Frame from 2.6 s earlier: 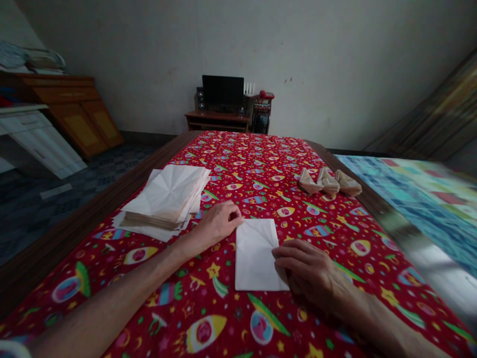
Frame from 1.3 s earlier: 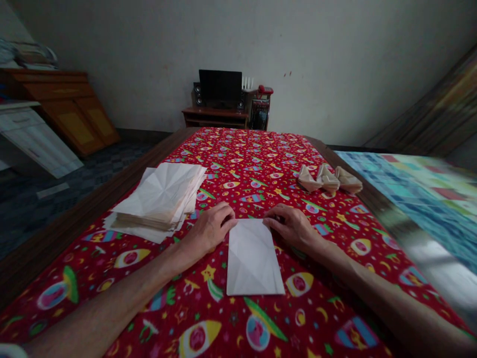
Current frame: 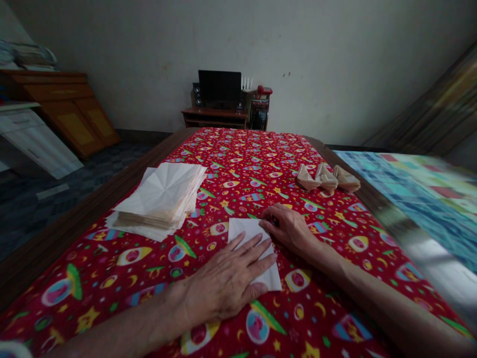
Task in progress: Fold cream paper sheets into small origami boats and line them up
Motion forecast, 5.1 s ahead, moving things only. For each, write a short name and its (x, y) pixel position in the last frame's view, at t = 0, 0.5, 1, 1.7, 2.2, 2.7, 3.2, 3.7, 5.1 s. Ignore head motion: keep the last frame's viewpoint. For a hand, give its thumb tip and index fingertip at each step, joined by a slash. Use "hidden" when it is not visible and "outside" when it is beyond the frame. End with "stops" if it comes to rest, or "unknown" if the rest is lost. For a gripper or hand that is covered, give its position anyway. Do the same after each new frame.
cream paper sheet: (254, 249) (253, 250) (253, 248) (253, 247) (252, 254) (251, 252) (249, 233) (251, 235) (249, 232)
left hand: (266, 290)/(278, 259) (266, 303)/(284, 281) (268, 319)/(289, 295) (264, 318)/(284, 284) (231, 302)/(251, 253) (239, 299)/(257, 251) (233, 236)/(236, 214) (239, 242)/(246, 235) (250, 265)/(263, 248)
right hand: (263, 221)/(264, 221) (262, 220)/(264, 219) (271, 224)/(270, 219) (274, 225)/(270, 226) (280, 318)/(258, 263) (278, 278)/(261, 273) (265, 234)/(266, 241) (262, 232)/(269, 238) (269, 237)/(263, 228)

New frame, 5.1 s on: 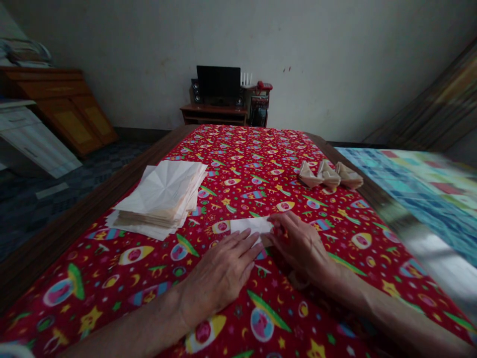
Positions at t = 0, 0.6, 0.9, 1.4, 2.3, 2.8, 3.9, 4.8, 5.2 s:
cream paper sheet: (252, 230) (254, 231) (254, 232) (252, 233) (253, 233) (252, 231) (264, 225) stops
left hand: (253, 263)/(266, 245) (252, 263)/(263, 248) (244, 263)/(255, 249) (231, 265)/(243, 252) (240, 245)/(241, 249) (240, 231)/(241, 210) (253, 248)/(256, 246) (253, 235)/(245, 243) (252, 235)/(244, 241)
right hand: (273, 235)/(266, 226) (277, 260)/(270, 257) (283, 261)/(274, 254) (284, 261)/(276, 257) (279, 258)/(271, 259) (271, 237)/(273, 224) (277, 246)/(276, 254) (288, 256)/(275, 248) (289, 260)/(275, 245)

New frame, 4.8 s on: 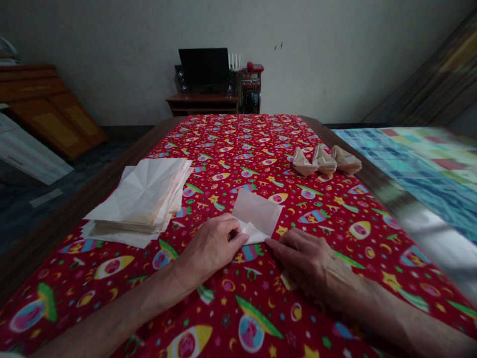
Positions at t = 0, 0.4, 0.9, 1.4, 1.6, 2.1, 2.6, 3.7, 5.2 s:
cream paper sheet: (254, 218) (254, 218) (255, 217) (255, 217) (255, 218) (254, 218) (255, 217) (253, 219) (259, 230)
left hand: (243, 234)/(233, 243) (241, 233)/(232, 241) (241, 235)/(233, 243) (242, 234)/(234, 242) (242, 234)/(233, 242) (242, 234)/(233, 242) (241, 234)/(233, 241) (233, 258)/(259, 240) (232, 255)/(254, 241)
right hand: (280, 255)/(266, 246) (281, 259)/(266, 243) (280, 262)/(264, 243) (281, 261)/(266, 246) (281, 260)/(265, 244) (283, 258)/(267, 247) (282, 256)/(268, 248) (279, 253)/(270, 247) (292, 252)/(274, 239)

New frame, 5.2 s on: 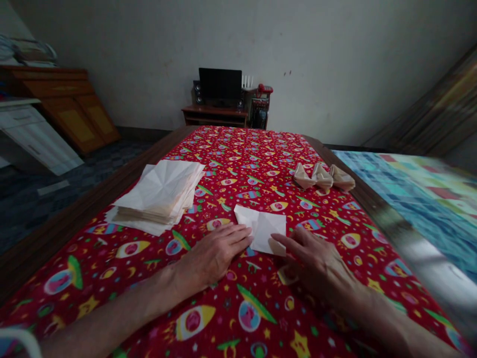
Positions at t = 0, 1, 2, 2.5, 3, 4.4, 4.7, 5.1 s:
cream paper sheet: (260, 231) (252, 225) (252, 224) (252, 224) (257, 222) stops
left hand: (235, 250)/(255, 240) (238, 254)/(257, 244) (238, 260)/(256, 250) (240, 258)/(258, 246) (239, 258)/(259, 243) (250, 223)/(249, 219) stops
right hand: (288, 252)/(273, 240) (263, 226)/(266, 232) (259, 225)/(265, 230) (267, 222)/(266, 223) (267, 267)/(255, 238) (274, 254)/(255, 237) stops

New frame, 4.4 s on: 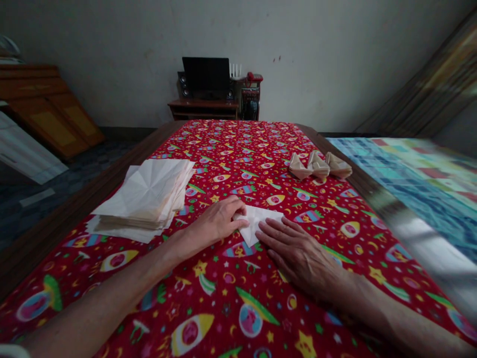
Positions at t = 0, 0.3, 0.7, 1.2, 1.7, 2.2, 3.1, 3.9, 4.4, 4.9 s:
left hand: (247, 221)/(245, 216) (249, 219)/(242, 218) (249, 219)/(243, 219) (248, 218)/(243, 209) (225, 245)/(251, 234) (223, 253)/(254, 246) (235, 214)/(244, 204) (242, 216)/(245, 205) (241, 215)/(243, 206) (251, 214)/(251, 207)
right hand: (273, 252)/(253, 235) (273, 252)/(253, 235) (273, 252)/(252, 234) (269, 251)/(250, 233) (267, 246)/(249, 232) (268, 247)/(249, 232) (266, 248)/(250, 234) (272, 225)/(270, 214) (273, 224)/(271, 214) (264, 226)/(272, 218)

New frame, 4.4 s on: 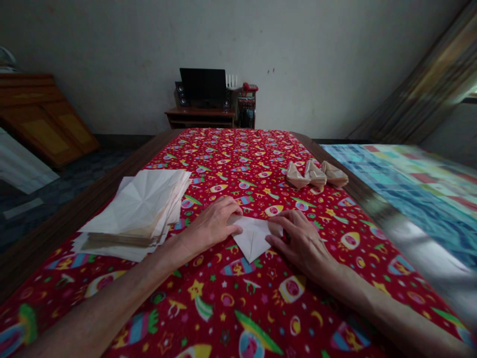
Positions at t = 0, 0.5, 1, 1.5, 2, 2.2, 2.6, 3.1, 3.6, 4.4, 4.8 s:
cream paper sheet: (253, 237) (252, 237) (252, 238) (252, 237) (253, 236) (255, 235) (253, 233) (253, 236) (252, 236) (262, 219) (254, 237)
left hand: (239, 228)/(240, 218) (249, 227)/(249, 219) (246, 231)/(244, 222) (243, 226)/(243, 231) (227, 237)/(246, 232) (234, 251)/(258, 237) (254, 273)/(265, 243) (230, 252)/(240, 234) (242, 231)/(243, 212) (239, 214)/(243, 218) (235, 244)/(237, 248)
right hand: (272, 237)/(270, 226) (262, 238)/(271, 230) (265, 232)/(268, 233) (269, 238)/(271, 245) (274, 253)/(268, 252) (274, 257)/(275, 259) (272, 261)/(258, 246) (284, 255)/(272, 246) (272, 239)/(272, 217) (284, 224)/(279, 227) (276, 245)/(275, 248)

